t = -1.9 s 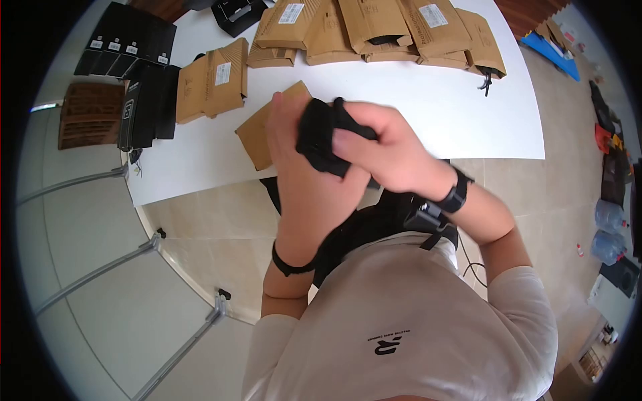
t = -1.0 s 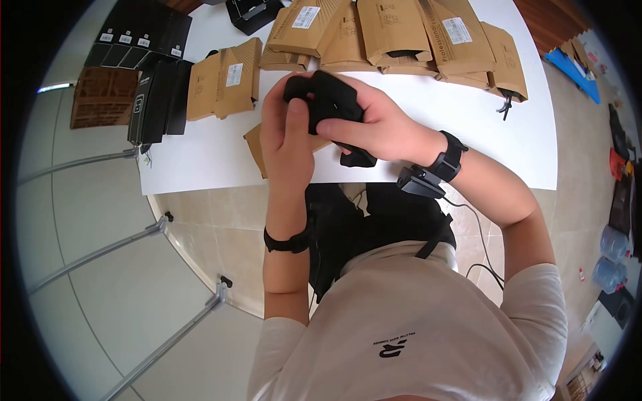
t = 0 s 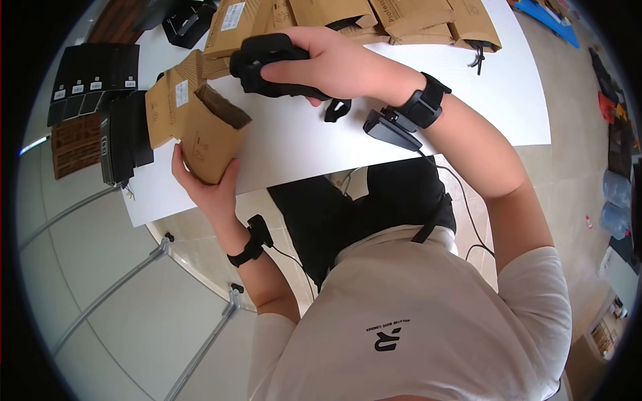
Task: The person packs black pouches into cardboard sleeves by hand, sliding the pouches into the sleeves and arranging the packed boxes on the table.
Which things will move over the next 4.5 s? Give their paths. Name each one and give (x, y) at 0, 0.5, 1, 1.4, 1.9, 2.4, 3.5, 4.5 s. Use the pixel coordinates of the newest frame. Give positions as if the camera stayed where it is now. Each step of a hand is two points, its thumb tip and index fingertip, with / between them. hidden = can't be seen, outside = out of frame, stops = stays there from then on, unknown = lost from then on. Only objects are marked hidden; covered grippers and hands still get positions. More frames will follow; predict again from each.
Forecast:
black pouch with straps: (273, 66) (269, 102) (322, 126) (296, 97) (285, 96) (289, 101) (303, 106) (261, 90)
brown cardboard sleeve: (214, 135) (233, 140) (265, 137) (252, 129) (251, 134) hidden (262, 133) (236, 127)
left hand: (230, 160)/(178, 146) (249, 167)/(188, 138) (274, 161)/(218, 124) (266, 155)/(207, 126) (266, 156)/(207, 128) unknown
right hand: (266, 74)/(256, 62) (272, 107)/(269, 104) (306, 128)/(319, 131) (276, 74)/(279, 77) (282, 94)/(279, 88) (272, 76)/(267, 71) (290, 103)/(287, 99) (277, 93)/(268, 79)

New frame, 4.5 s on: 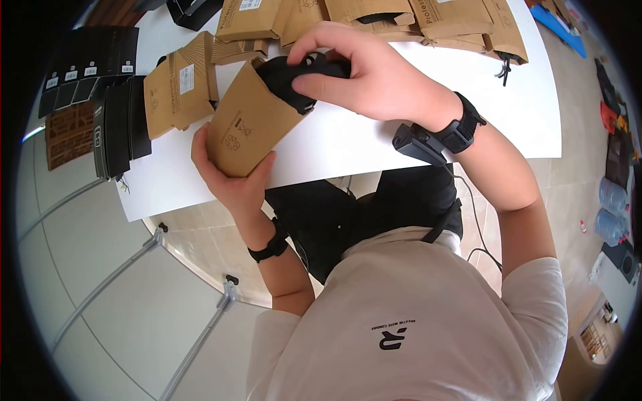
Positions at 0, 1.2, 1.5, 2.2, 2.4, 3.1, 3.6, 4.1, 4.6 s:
black pouch with straps: (291, 80) (291, 97) (282, 98) hidden hidden hidden hidden hidden hidden
brown cardboard sleeve: (253, 120) (256, 123) (257, 125) (283, 123) (255, 121) (147, 96) (148, 104) stops
brown cardboard sleeve with label: (251, 12) (251, 12) (251, 12) (251, 12) (251, 12) (251, 12) outside (208, 43) (253, 122)
black MSC-20E pouch: hidden hidden hidden hidden hidden hidden hidden outside (293, 85)
left hand: (271, 152)/(204, 128) (277, 159)/(210, 126) (275, 160)/(207, 129) (284, 162)/(233, 121) (268, 165)/(207, 130) (165, 113)/(131, 123) outside (219, 74)/(171, 37) (259, 159)/(208, 103)
right hand: (310, 86)/(300, 69) (314, 104)/(287, 74) (311, 106)/(303, 92) (317, 103)/(301, 94) (302, 92)/(284, 77) (300, 94)/(298, 96) (308, 88)/(306, 89) (308, 77)/(306, 78) (309, 105)/(288, 70)

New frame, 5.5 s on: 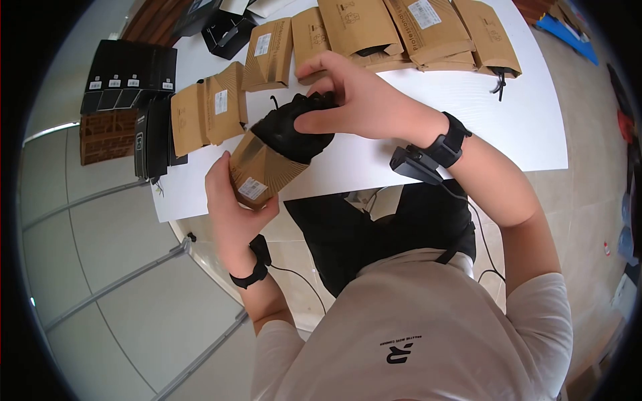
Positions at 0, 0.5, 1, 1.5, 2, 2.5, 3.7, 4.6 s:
brown cardboard sleeve with label: (263, 170) (246, 177) (274, 175) (267, 173) (275, 150) (272, 133) hidden (305, 134)
black MSC-20E pouch: (296, 128) (293, 101) (301, 126) (301, 116) (296, 104) (284, 90) hidden hidden
plain brown cardboard sleeve: (359, 25) (359, 25) (359, 25) (359, 25) (359, 25) (359, 25) (361, 12) (286, 56)
left hand: (267, 194)/(226, 152) (261, 206)/(217, 167) (280, 201)/(241, 152) (273, 201)/(238, 151) (282, 185)/(242, 138) (282, 166)/(240, 121) (386, 8)/(329, 11) (313, 87)/(244, 42)
right hand: (308, 119)/(309, 100) (321, 67)/(304, 52) (308, 116)/(291, 95) (313, 88)/(305, 74) (306, 97)/(296, 79) (314, 100)/(295, 93) (318, 174)/(324, 181) (329, 151)/(339, 158)

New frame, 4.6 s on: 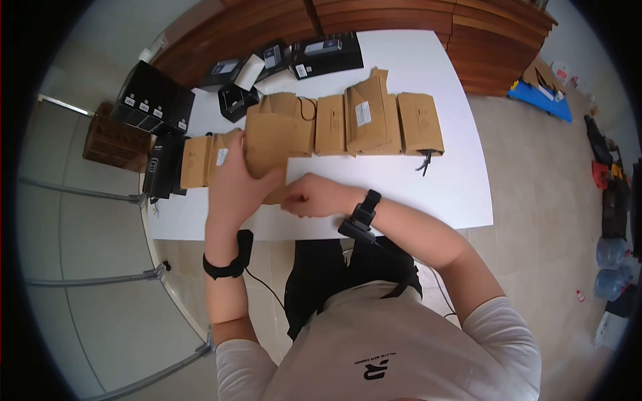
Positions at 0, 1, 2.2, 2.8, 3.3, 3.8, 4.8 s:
brown cardboard sleeve with label: (275, 194) (274, 106) stops
plain brown cardboard sleeve: (269, 143) (275, 175) (278, 156) (264, 147) (253, 136) (252, 135) (261, 153)
black padded pouch: hidden (288, 166) (320, 147) (314, 131) (328, 113) (336, 123) (310, 164)
left hand: (278, 169)/(246, 131) (261, 198)/(257, 146) (253, 186)/(249, 132) (244, 175)/(235, 128) (233, 167)/(222, 124) (230, 165)/(224, 122) (237, 173)/(237, 132)
right hand: (286, 207)/(293, 213) (307, 150)/(299, 145) (304, 163)/(299, 144) (309, 135)/(311, 119) (349, 111)/(337, 99) (341, 109)/(333, 93) (297, 165)/(292, 142)

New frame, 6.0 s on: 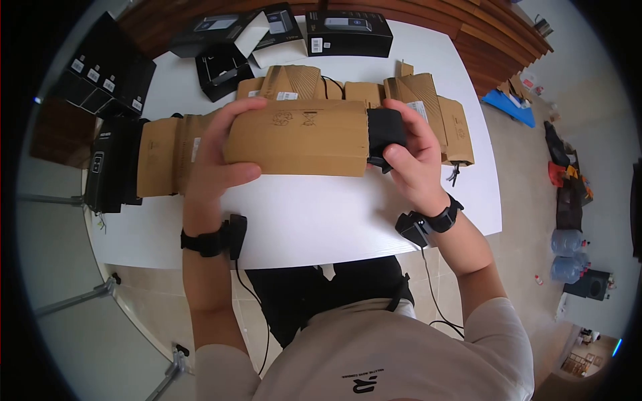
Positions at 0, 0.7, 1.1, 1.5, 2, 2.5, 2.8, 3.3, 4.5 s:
plain brown cardboard sleeve: (297, 137) (301, 137) (299, 139) (298, 139) (301, 141) (304, 142) (299, 144) (285, 171) (357, 107)
black padded pouch: (385, 135) (382, 134) (381, 137) (385, 142) (380, 141) (380, 141) (367, 142) (341, 180) hidden
brown cardboard sleeve with label: (414, 98) (414, 98) (414, 98) (414, 98) (414, 98) (414, 98) (414, 98) (414, 98) (417, 112)
left hand: (257, 169)/(258, 100) (260, 168)/(266, 101) (258, 172)/(262, 103) (260, 173)/(266, 105) (263, 179)/(266, 104) (264, 175)/(270, 105) (262, 172)/(269, 110) (250, 196)/(260, 133) (364, 151)/(327, 117)
right hand: (382, 151)/(386, 102) (383, 148)/(395, 111) (379, 150)/(388, 113) (379, 156)/(390, 116) (368, 172)/(381, 115) (370, 171)/(375, 118) (367, 163)/(365, 141) (358, 183)/(353, 170) (431, 112)/(448, 102)

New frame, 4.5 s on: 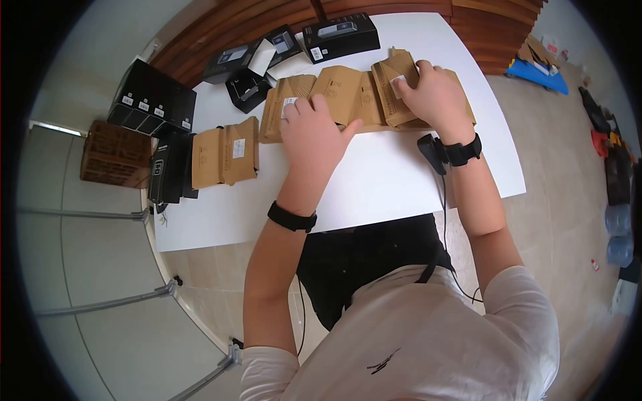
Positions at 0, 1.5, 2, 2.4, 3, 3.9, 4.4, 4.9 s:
brown cardboard sleeve with label: (399, 85) (311, 183) (308, 187) (293, 188) (291, 189) (291, 185) (300, 184) (310, 186)
left hand: (354, 125)/(317, 105) (306, 203)/(289, 176) (313, 212)/(286, 178) (304, 211)/(271, 179) (298, 212)/(272, 178) (305, 207)/(263, 183) (311, 208)/(277, 181) (315, 211)/(285, 181)
right hand: (403, 81)/(422, 69) (343, 172)/(337, 150) (348, 168)/(339, 150) (349, 172)/(321, 129) (353, 151)/(339, 124) (345, 113)/(354, 122) (346, 112)/(345, 107) (333, 138)/(339, 140)

